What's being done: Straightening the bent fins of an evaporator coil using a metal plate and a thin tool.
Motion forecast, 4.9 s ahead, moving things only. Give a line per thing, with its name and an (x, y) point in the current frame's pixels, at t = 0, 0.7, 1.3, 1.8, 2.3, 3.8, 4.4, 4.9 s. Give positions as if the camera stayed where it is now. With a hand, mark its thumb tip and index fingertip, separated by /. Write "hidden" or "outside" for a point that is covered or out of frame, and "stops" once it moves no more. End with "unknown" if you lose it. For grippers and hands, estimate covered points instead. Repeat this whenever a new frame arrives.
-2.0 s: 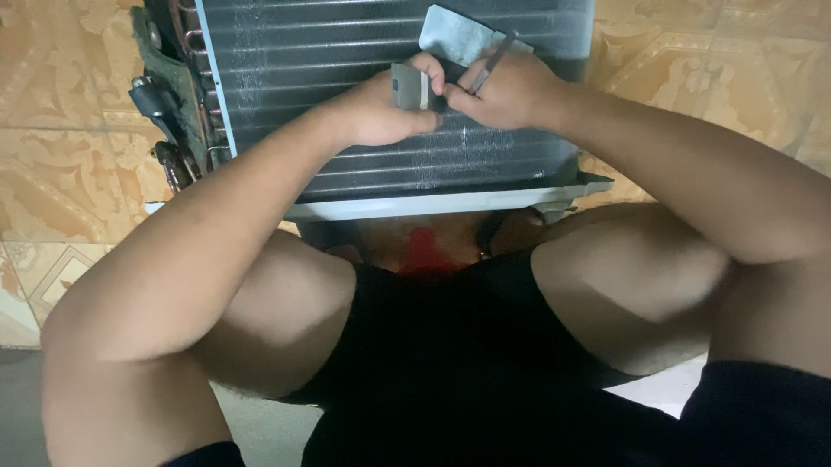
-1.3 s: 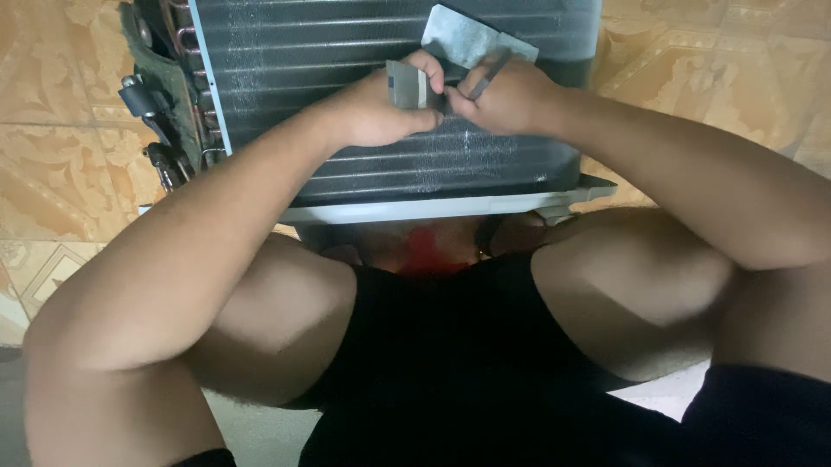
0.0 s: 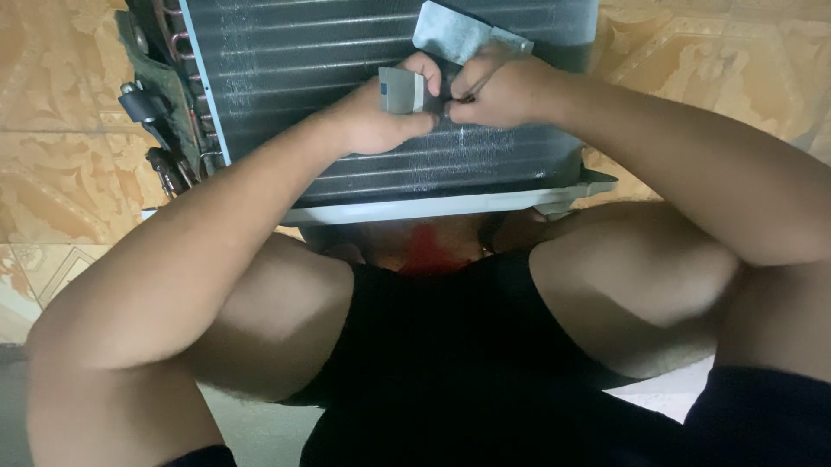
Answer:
thin dark metal tool: (483, 78) (491, 103) (517, 93) (505, 125) (483, 114) (498, 77) (497, 79) (511, 72)
right hand: (456, 107)/(476, 116) (447, 120)/(476, 112) (462, 102)/(484, 109) (456, 110)/(481, 108) (459, 98)/(497, 112) (437, 91)/(476, 107) (447, 81)/(472, 103) (456, 88)/(493, 99)

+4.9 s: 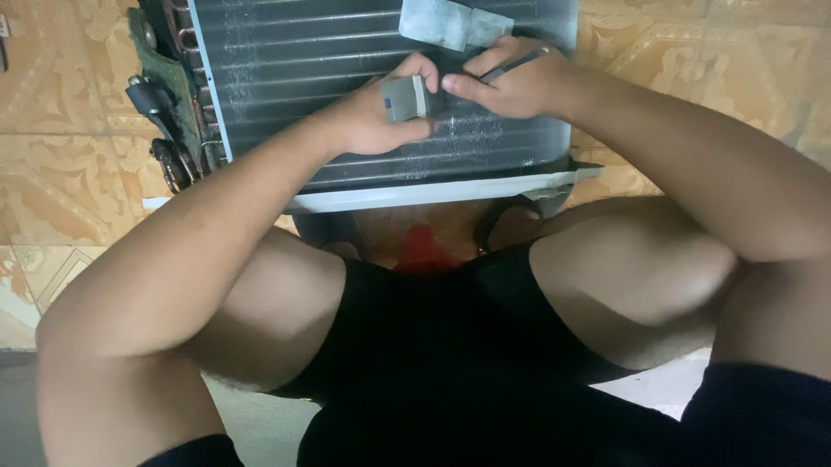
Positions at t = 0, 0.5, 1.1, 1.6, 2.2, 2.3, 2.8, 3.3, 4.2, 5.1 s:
thin dark metal tool: (506, 67) (492, 63) (508, 59) (497, 70) (480, 72) (479, 77) (483, 115) (491, 83) (514, 43) (490, 62)
right hand: (453, 83)/(489, 94) (450, 81)/(483, 95) (459, 66)/(481, 82) (445, 88)/(471, 102) (442, 88)/(475, 99) (441, 90)/(473, 110) (449, 97)/(486, 111) (441, 91)/(469, 100) (455, 57)/(474, 62) (443, 84)/(475, 99)

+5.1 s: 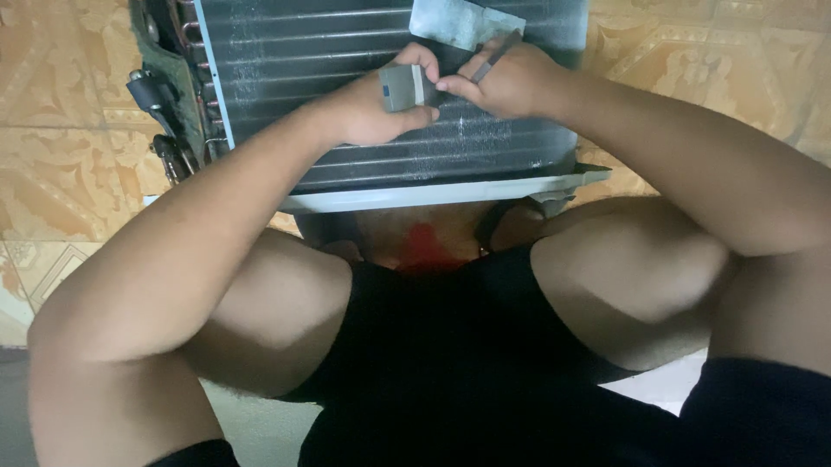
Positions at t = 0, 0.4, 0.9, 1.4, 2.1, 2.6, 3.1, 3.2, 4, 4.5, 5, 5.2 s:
small gray metal plate: (404, 87) (403, 88) (406, 87) (409, 93) (408, 91) (407, 91) (406, 92) (407, 92) (413, 99) stops
thin dark metal tool: (492, 58) (501, 50) (493, 50) (487, 63) (534, 39) (505, 62) (488, 61) (494, 59) (512, 67) (508, 72) stops
left hand: (429, 114)/(432, 82) (429, 115)/(432, 81) (425, 115)/(435, 81) (436, 121)/(435, 89) (435, 117)/(434, 86) (434, 119)/(435, 92) (433, 120)/(436, 91) (434, 117)/(437, 89) (438, 131)/(441, 101) stops
right hand: (444, 80)/(477, 95) (449, 73)/(490, 97) (448, 79)/(484, 97) (448, 90)/(484, 101) (454, 69)/(479, 100) (459, 94)/(489, 104) (456, 96)/(484, 98) (459, 91)/(483, 105) (461, 112)/(485, 119) (467, 111)/(482, 115) (468, 116)/(475, 120) (468, 117)/(474, 119)

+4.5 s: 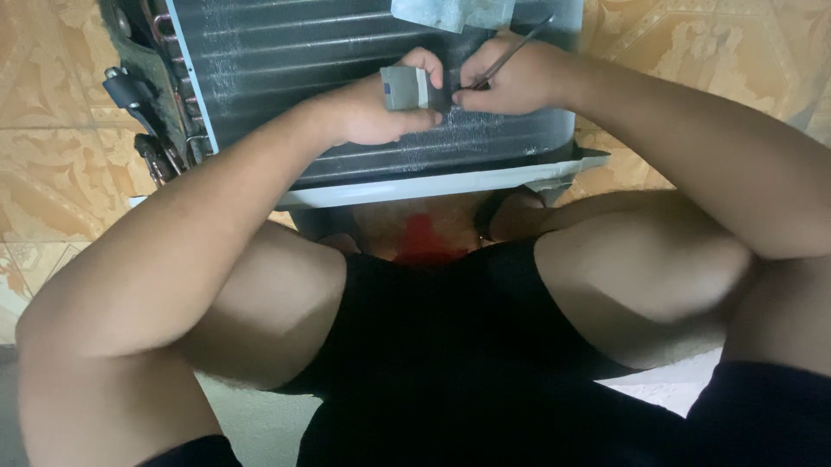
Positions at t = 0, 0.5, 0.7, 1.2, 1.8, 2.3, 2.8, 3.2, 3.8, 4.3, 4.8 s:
small gray metal plate: (406, 88) (405, 91) (406, 93) (414, 104) (409, 97) (397, 72) (403, 85) (407, 89) (409, 87) (413, 92) (417, 91)
left hand: (432, 120)/(434, 90) (431, 124)/(433, 93) (430, 124)/(435, 93) (433, 132)/(438, 100) (431, 127)/(445, 90) (420, 105)/(432, 67) (421, 122)/(434, 87) (429, 126)/(442, 88) (433, 122)/(442, 86) (438, 124)/(447, 91) (435, 129)/(447, 87)

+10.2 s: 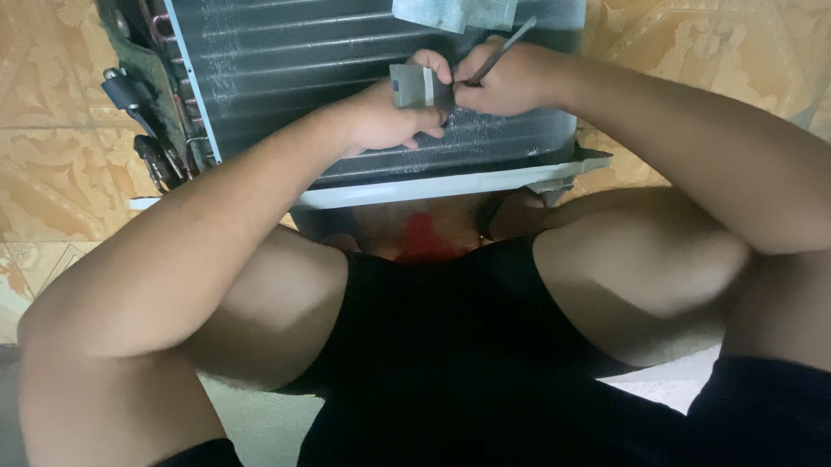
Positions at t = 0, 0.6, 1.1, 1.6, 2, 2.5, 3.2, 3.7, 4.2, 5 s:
thin dark metal tool: (497, 54) (487, 50) (495, 48) (496, 57) (495, 61) (502, 58) (505, 55) (493, 38) (505, 27) (511, 33)
left hand: (437, 120)/(451, 77) (433, 119)/(450, 81) (438, 119)/(450, 78) (438, 120)/(451, 79) (441, 120)/(450, 77) (436, 121)/(448, 76) (437, 120)/(449, 79) (436, 123)/(446, 60) (438, 120)/(439, 110) (435, 122)/(439, 110)

